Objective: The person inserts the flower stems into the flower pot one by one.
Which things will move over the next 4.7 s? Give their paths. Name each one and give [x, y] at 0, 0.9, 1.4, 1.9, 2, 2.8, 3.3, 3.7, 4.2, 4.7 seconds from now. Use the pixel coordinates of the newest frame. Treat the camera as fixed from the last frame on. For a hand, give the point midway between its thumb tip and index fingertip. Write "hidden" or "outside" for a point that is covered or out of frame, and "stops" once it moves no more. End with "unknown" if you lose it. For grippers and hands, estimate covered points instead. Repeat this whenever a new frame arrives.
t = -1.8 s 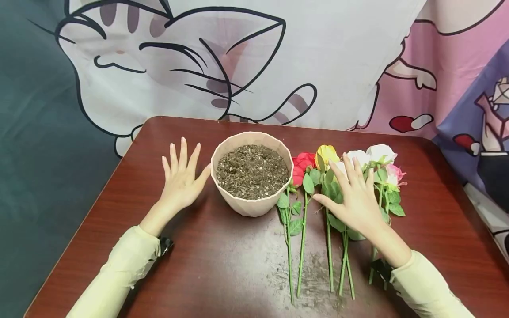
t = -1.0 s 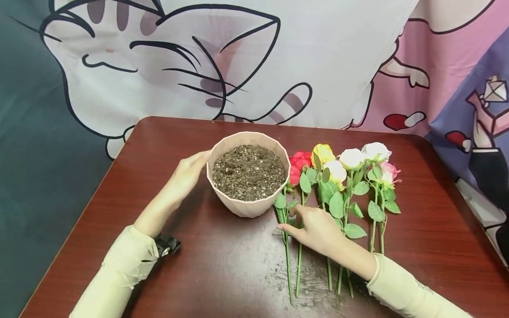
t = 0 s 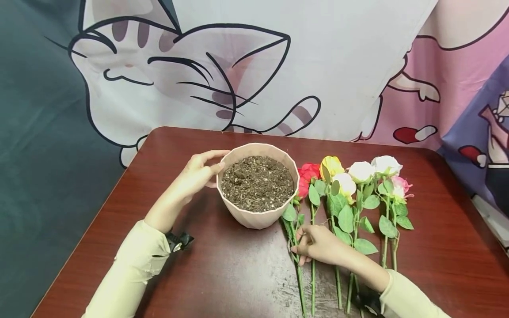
red rose with long leaves: [293, 230] [353, 161] [361, 101] [297, 99] [292, 100] [243, 108] [241, 107] [239, 105] [251, 102] [254, 101]
right hand: [294, 248] [337, 189] [336, 125] [281, 127] [276, 128] [244, 139] [243, 137] [241, 134] [250, 129] [284, 135]

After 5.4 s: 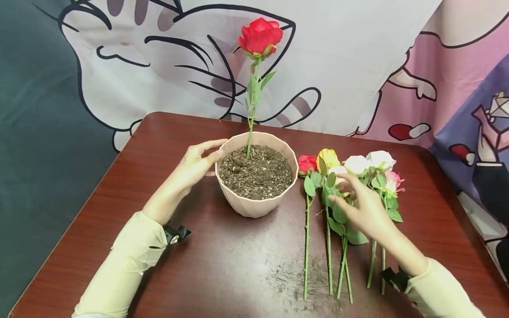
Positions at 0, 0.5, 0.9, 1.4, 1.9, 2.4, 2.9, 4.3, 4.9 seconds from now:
red rose with long bare stem: [307, 223] [307, 223] [307, 223] [309, 220] [322, 202] [349, 156] [380, 85] [273, 80] [269, 81]
right hand: [333, 186] [309, 231] [306, 247] [310, 242] [322, 235] [339, 192] [345, 121] [265, 126] [262, 131]

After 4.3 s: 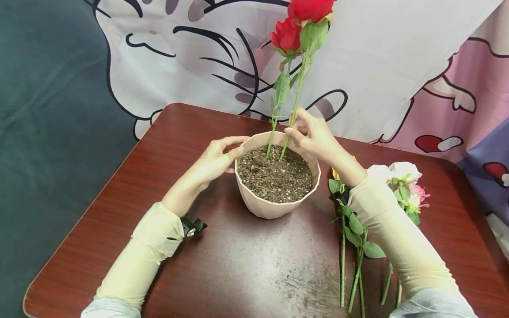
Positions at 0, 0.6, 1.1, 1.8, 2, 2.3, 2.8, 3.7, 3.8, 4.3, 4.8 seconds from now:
red rose with long bare stem: [301, 79] [298, 81] [314, 79] stops
yellow rose: [344, 228] [344, 228] [344, 228] [344, 228] [344, 228] [344, 228] [348, 223] [351, 216] [354, 210] [391, 158] [452, 114]
right hand: [288, 127] [285, 132] [302, 118] [371, 154] [384, 164] [371, 205] [341, 254] [342, 255] [344, 252] [363, 218] [377, 159]

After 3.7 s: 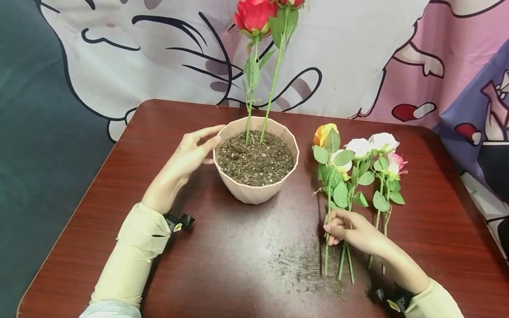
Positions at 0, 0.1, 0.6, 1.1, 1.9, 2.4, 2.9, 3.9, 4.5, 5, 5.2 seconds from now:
yellow rose: [329, 193] [331, 187] [359, 131] [405, 81] [336, 51] [310, 58] [302, 60] [314, 71] stops
right hand: [325, 231] [326, 228] [340, 193] [345, 134] [291, 121] [286, 127] [276, 139] [290, 126] [342, 144] [366, 180] [365, 205]

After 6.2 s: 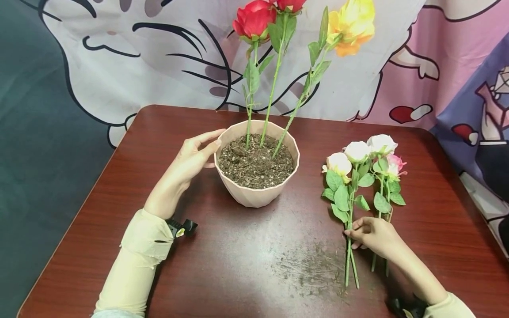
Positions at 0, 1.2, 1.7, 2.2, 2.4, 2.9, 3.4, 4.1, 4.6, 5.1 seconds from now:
white rose: [352, 202] [358, 199] [364, 198] [452, 171] [436, 131] [340, 58] [263, 71] [251, 72] [246, 70] [245, 74]
right hand: [349, 234] [362, 232] [367, 234] [372, 201] [369, 170] [285, 126] [253, 145] [250, 150] [253, 142] [314, 152]

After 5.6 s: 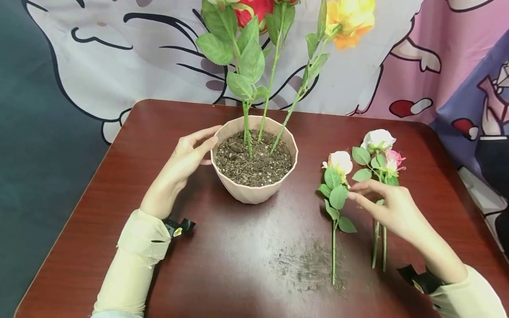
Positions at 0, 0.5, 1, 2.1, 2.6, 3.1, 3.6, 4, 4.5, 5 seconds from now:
pale peach rose: [335, 212] [335, 212] [336, 213] [401, 113] [361, 79] [313, 94] [280, 103] [286, 98] [300, 95] [300, 95]
right hand: [350, 195] [341, 231] [335, 242] [359, 172] [307, 132] [276, 150] [266, 156] [264, 157] [279, 144] [300, 143]

